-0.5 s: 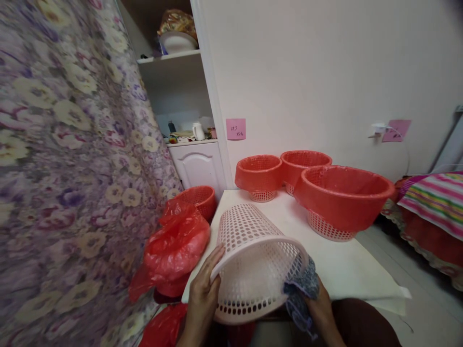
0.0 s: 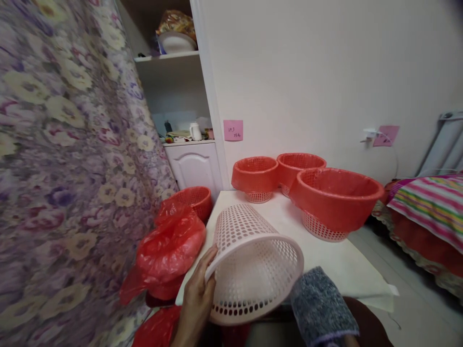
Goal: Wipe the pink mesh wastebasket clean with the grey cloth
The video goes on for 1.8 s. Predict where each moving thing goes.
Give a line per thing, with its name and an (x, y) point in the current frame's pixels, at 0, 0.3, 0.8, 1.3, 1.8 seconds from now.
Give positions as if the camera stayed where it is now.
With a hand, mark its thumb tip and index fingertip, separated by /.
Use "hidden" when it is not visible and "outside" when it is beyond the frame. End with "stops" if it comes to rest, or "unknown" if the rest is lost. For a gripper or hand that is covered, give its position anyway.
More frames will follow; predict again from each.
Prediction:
grey cloth: (278, 304) (268, 309) (250, 319) (264, 308) (248, 300)
left hand: (212, 275)/(215, 250) (223, 275)/(224, 252) (222, 281)/(222, 258) (220, 288)/(214, 265) (222, 291)/(216, 268)

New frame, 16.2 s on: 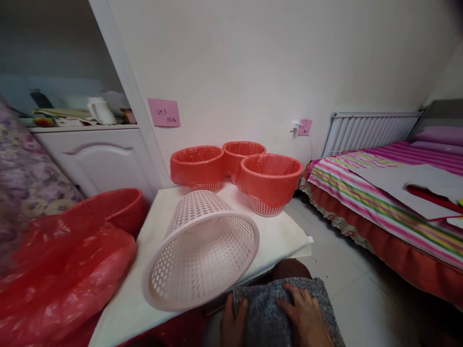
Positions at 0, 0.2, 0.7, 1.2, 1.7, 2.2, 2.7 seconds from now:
grey cloth: (282, 312) (283, 311) (299, 306) (298, 303) (306, 307) (303, 298) (298, 305)
left hand: (245, 300)/(240, 293) (247, 295)/(244, 286) (285, 324)/(278, 291) (298, 319)/(289, 288) (303, 316)/(292, 291) unknown
right hand: (296, 314)/(277, 303) (293, 316)/(276, 305) (301, 323)/(293, 303) (311, 323)/(306, 307) (332, 306)/(322, 299) (317, 325)/(312, 292) (311, 323)/(303, 299)

